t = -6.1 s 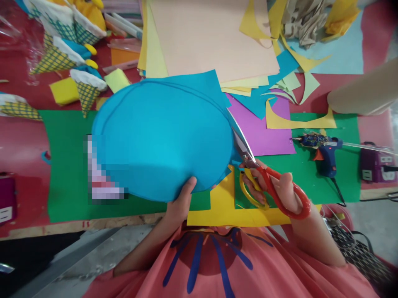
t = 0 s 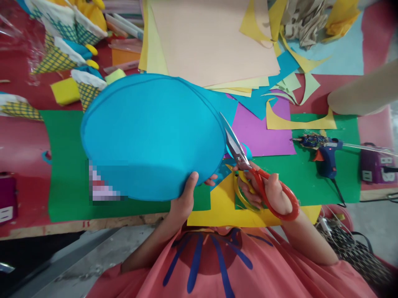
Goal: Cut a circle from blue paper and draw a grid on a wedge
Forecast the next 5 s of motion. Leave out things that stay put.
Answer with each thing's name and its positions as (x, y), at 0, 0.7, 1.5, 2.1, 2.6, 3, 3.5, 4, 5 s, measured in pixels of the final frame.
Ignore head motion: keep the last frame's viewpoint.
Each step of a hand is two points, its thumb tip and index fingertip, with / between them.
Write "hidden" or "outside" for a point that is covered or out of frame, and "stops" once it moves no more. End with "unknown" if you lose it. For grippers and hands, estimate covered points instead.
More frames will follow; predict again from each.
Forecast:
blue paper circle: (154, 137) (155, 135) (163, 139) (166, 139) (167, 139) (167, 139) (167, 136) (184, 140) (170, 141)
scissors with red and yellow handles: (245, 167) (249, 167) (250, 166) (250, 164) (251, 164) (252, 164) (253, 165) (248, 169) (251, 164)
left hand: (197, 174)/(197, 171) (196, 171)/(199, 176) (196, 177)/(195, 178) (196, 181)/(195, 178) (197, 181)/(193, 182) (195, 181)/(188, 186) (187, 174)/(188, 189) (170, 162)/(192, 163) (199, 179)/(192, 176)
right hand: (266, 167)/(234, 170) (271, 174)/(239, 172) (273, 171)/(257, 189) (267, 168)/(250, 180) unknown

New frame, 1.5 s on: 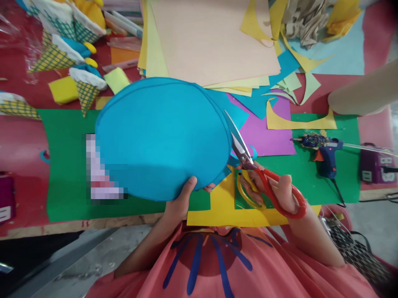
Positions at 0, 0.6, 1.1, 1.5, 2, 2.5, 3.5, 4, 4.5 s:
blue paper circle: (163, 139) (165, 139) (167, 139) (166, 139) (167, 136) (184, 139) (170, 140) (168, 138) (165, 139)
left hand: (195, 177)/(195, 177) (196, 181)/(195, 178) (197, 181)/(193, 182) (195, 181)/(188, 186) (187, 174)/(188, 189) (170, 162)/(192, 163) (199, 179)/(192, 176) (195, 178)/(189, 171) (194, 179)/(188, 179)
right hand: (273, 171)/(257, 189) (268, 168)/(250, 180) unknown

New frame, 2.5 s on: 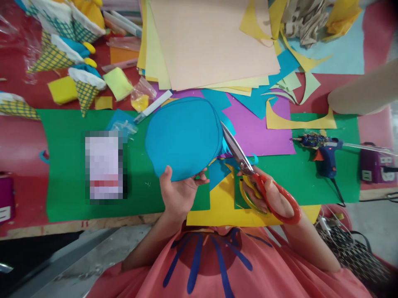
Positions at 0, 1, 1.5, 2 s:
blue paper circle: (183, 139) (170, 140) (167, 138) (165, 139)
left hand: (169, 162)/(192, 163) (199, 179)/(192, 176) (195, 178)/(189, 171) (194, 179)/(188, 179)
right hand: (262, 178)/(240, 179) (285, 167)/(241, 178) (273, 165)/(239, 171) (262, 171)/(252, 182)

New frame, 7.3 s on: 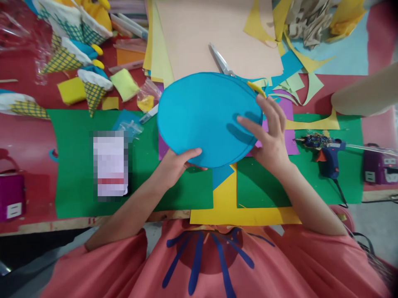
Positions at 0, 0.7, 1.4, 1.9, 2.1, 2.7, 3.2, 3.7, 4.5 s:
blue paper circle: (210, 119) (220, 151) (213, 150) (213, 151) (213, 151) (214, 154) (213, 153) (221, 153) (224, 158)
long curved blue paper scrap: (252, 151) (252, 151) (256, 76) (260, 20) (244, 47) stops
triangular blue paper scrap: hidden (247, 194) (263, 115) (276, 51) (269, 50) stops
left hand: (204, 147)/(205, 142) (215, 175)/(223, 155) (213, 184)/(207, 150) (213, 184)/(208, 152) (213, 188)/(209, 155) (212, 189)/(211, 159) (189, 177)/(196, 163) (205, 187)/(212, 173) (205, 165)/(203, 170)
right hand: (246, 133)/(238, 118) (248, 176)/(232, 172) unknown

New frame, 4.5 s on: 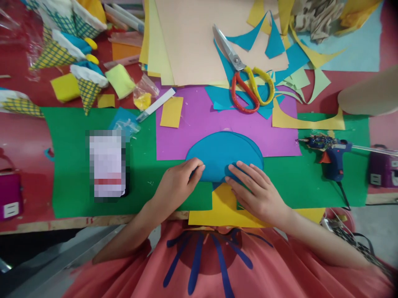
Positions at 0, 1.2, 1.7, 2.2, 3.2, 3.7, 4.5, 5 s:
left hand: (204, 166)/(202, 171) (223, 175)/(224, 155) (223, 168)/(224, 148) (223, 166)/(223, 146) stops
right hand: (235, 190)/(225, 179) (227, 174)/(223, 157) (229, 168)/(224, 150) (228, 166)/(224, 147) (228, 166)/(224, 147) (230, 166)/(230, 150) (236, 186)/(230, 171) (261, 184)/(258, 171)

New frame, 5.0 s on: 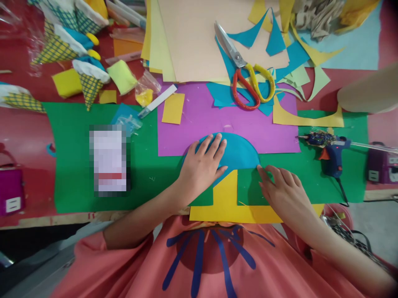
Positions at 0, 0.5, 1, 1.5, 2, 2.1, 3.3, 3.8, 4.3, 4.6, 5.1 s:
blue paper circle: (222, 153) (220, 150) (220, 145) (221, 146) (221, 145) (220, 145) (213, 99) (223, 109) (225, 132) (222, 132) (205, 124)
left hand: (224, 163)/(225, 140) (224, 162)/(227, 143) (229, 185)/(226, 161) (205, 185)/(201, 160) (193, 187)/(187, 162) (192, 186)/(187, 162) (200, 123)/(203, 121) (217, 130)/(197, 98) (233, 154)/(230, 133) (232, 151)/(225, 128) (204, 133)/(199, 119)
right hand: (261, 180)/(258, 167) (231, 183)/(226, 165) (229, 181)/(226, 162) (244, 178)/(243, 163) (253, 179)/(254, 164) (254, 180)/(256, 164) (223, 136)/(225, 122) (243, 114)/(243, 126) (224, 140)/(233, 143) (225, 141)/(237, 155) (238, 129)/(254, 143)

